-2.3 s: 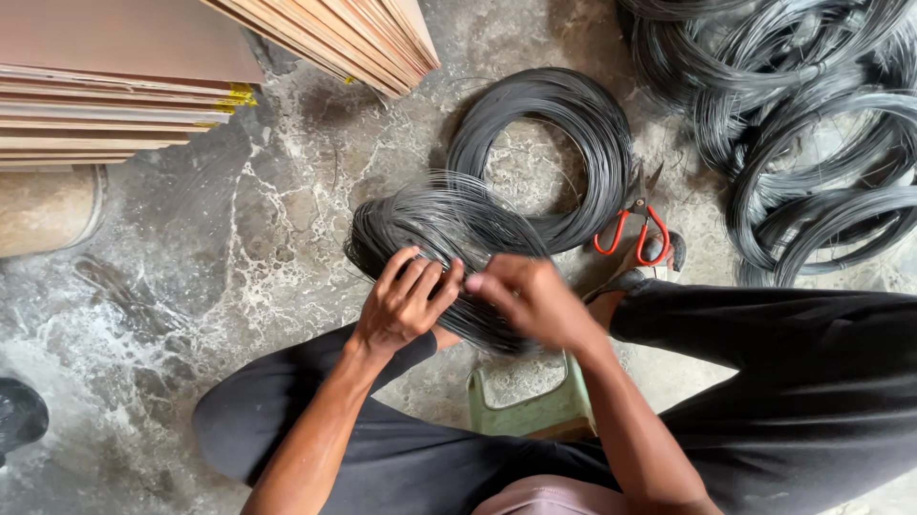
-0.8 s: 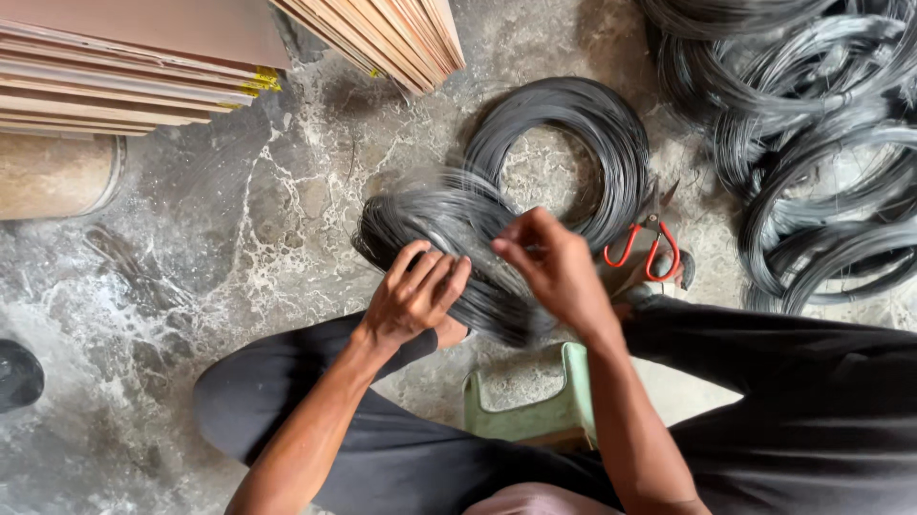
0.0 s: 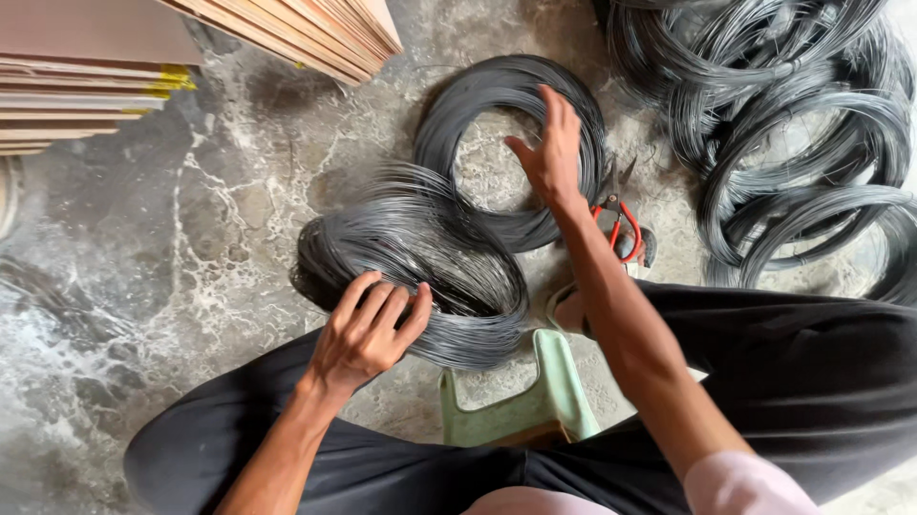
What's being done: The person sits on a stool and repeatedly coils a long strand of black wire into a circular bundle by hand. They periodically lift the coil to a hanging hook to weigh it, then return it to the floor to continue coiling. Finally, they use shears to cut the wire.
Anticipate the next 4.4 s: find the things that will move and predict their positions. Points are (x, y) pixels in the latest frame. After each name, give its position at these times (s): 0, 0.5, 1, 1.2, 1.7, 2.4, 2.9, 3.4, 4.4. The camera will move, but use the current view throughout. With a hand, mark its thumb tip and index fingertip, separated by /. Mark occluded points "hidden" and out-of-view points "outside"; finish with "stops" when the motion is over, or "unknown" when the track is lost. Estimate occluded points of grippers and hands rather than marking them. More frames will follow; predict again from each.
loose bundle of black wire loops: (411, 269) (411, 244) (402, 272) (399, 299) (410, 289) (408, 256) (403, 276) (406, 276) (411, 251)
left hand: (408, 298)/(424, 290) (416, 277)/(422, 273) (412, 299)/(421, 295) (408, 322)/(420, 310) (413, 322)/(417, 297) (416, 290)/(422, 286) (410, 304)/(420, 293) (398, 309)/(416, 280) (413, 282)/(421, 277)
right hand: (508, 140)/(541, 88) (509, 138)/(520, 117) (550, 146)/(555, 150) (551, 172)/(549, 171) (429, 328)/(415, 323) (518, 139)/(533, 112) (524, 147)/(529, 155) (422, 322)/(406, 314) (523, 136)/(532, 130)

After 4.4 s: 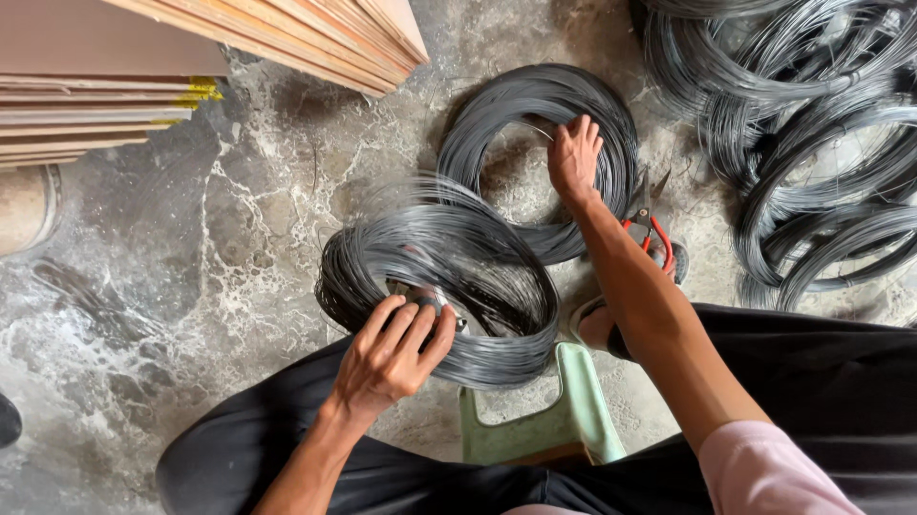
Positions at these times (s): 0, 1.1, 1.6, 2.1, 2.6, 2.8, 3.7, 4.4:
loose bundle of black wire loops: (438, 286) (448, 311) (409, 345) (399, 316) (412, 335) (418, 330) (428, 303) (422, 318)
left hand: (441, 319)/(449, 313) (446, 347)/(446, 321) (405, 394)/(423, 378) (388, 370)/(407, 354) (400, 362)/(422, 346) (404, 363)/(419, 353) (450, 337)/(432, 336) (418, 374)/(437, 333)
right hand: (550, 145)/(560, 140) (450, 375)/(438, 363) (562, 135)/(563, 141) (576, 144)/(585, 150) (440, 365)/(430, 352) (444, 390)/(433, 377) (566, 145)/(565, 149) (445, 357)/(439, 357)

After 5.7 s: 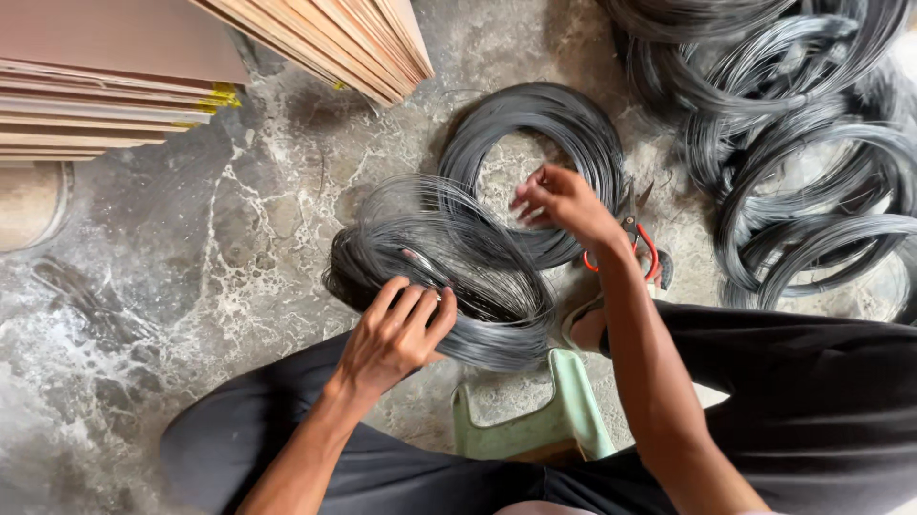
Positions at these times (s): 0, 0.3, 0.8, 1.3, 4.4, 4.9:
loose bundle of black wire loops: (440, 276) (430, 297) (453, 344) (482, 512) hidden hidden
left hand: (442, 308)/(447, 299) (427, 330)/(451, 306) (409, 328)/(444, 306) (436, 458)/(503, 425) unknown
right hand: (521, 187)/(525, 192) (460, 321)/(461, 303) (449, 396)/(437, 327) outside/(527, 442) unknown

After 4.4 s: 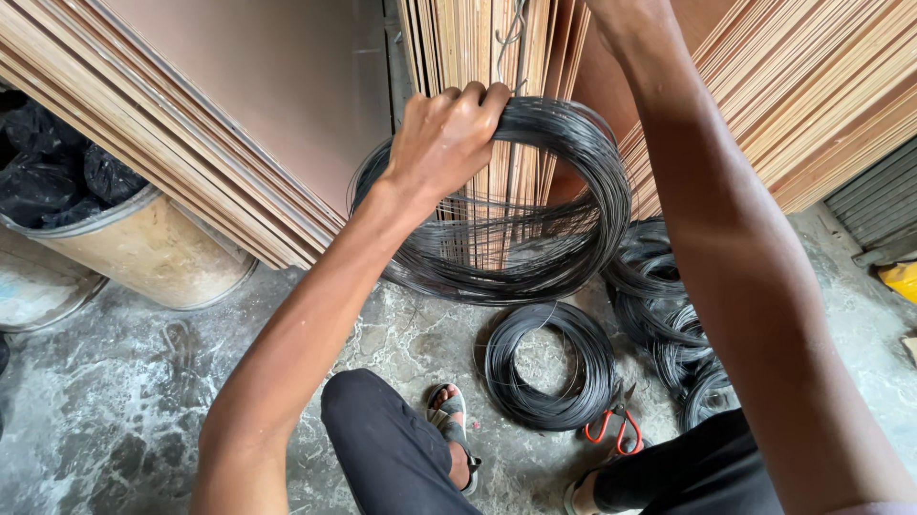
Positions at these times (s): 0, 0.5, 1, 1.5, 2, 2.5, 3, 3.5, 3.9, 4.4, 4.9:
loose bundle of black wire loops: (491, 200) (490, 178) (487, 175) (476, 211) (472, 192) (501, 159) (512, 159) (508, 166) (498, 176) (503, 171) (505, 169)
hanging scale with metal hook: hidden hidden (517, 32) (515, 39) (519, 50) (528, 24) (534, 22) (533, 33) (535, 32) (542, 15) (542, 15)
left hand: (470, 109)/(490, 100) (455, 91)/(487, 70) (446, 93)/(476, 76) (438, 141)/(469, 113) (439, 118)/(469, 90) (503, 43)/(486, 52) (503, 59)/(492, 47) (494, 44)/outside (502, 44)/outside (489, 64)/(523, 1) (505, 86)/outside

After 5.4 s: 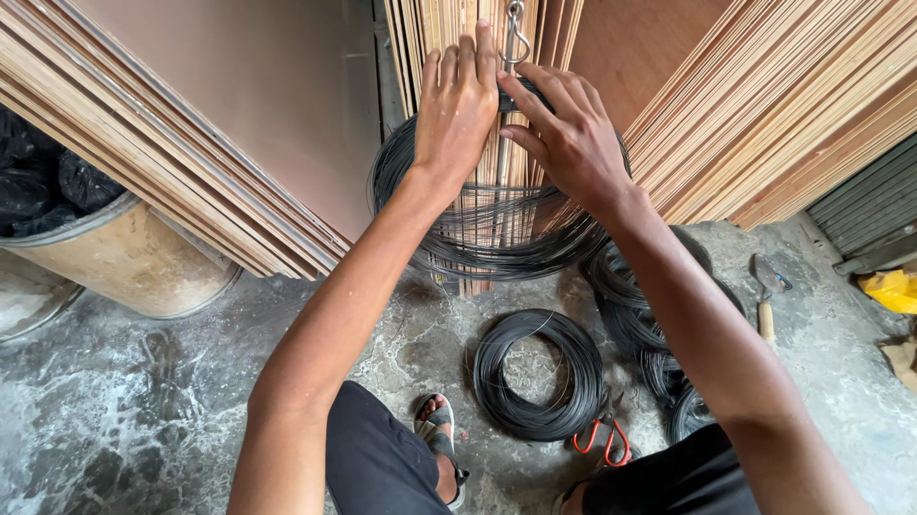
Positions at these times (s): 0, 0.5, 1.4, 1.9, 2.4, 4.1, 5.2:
loose bundle of black wire loops: (497, 182) (504, 179) (511, 172) (515, 171) (504, 174) (493, 165) (509, 233)
left hand: (483, 85)/(479, 25) (487, 102)/(483, 27) (501, 118)/(491, 32) (502, 106)/(496, 26) (475, 88)/(487, 67) (462, 52)/(487, 29) (476, 151)/(492, 136)
right hand: (501, 132)/(503, 75) (502, 129)/(508, 63) (517, 127)/(536, 44) (525, 122)/(543, 44) (523, 60)/(547, 13) unknown

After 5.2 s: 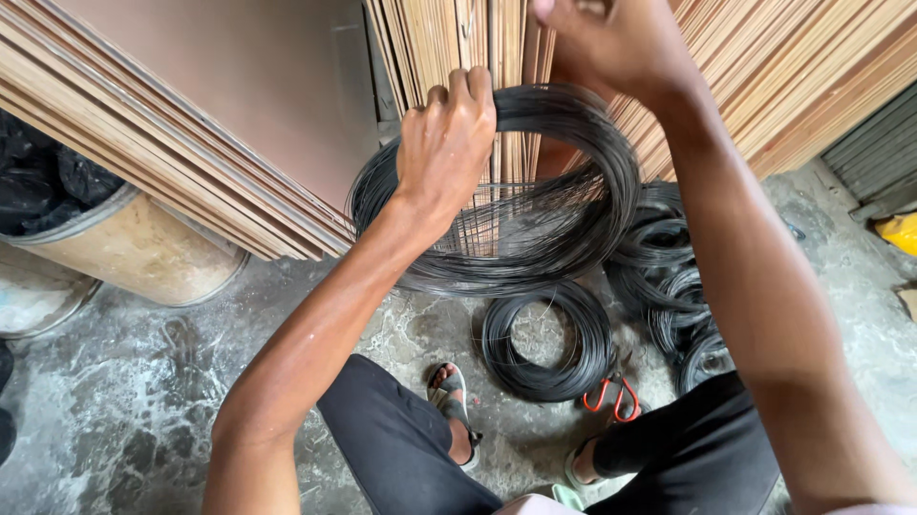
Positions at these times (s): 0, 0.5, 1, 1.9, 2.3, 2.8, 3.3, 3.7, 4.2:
loose bundle of black wire loops: (494, 190) (503, 257) (496, 289) (493, 297) (496, 293) (493, 293) (486, 321) (503, 333) (503, 317)
left hand: (455, 106)/(469, 89) (476, 219)/(497, 204) (487, 268)/(481, 268) (470, 301)/(468, 296) (478, 297)/(474, 294) (478, 301)/(474, 298) (486, 320)/(476, 318) (481, 326)/(481, 324) (495, 315)/(494, 313)

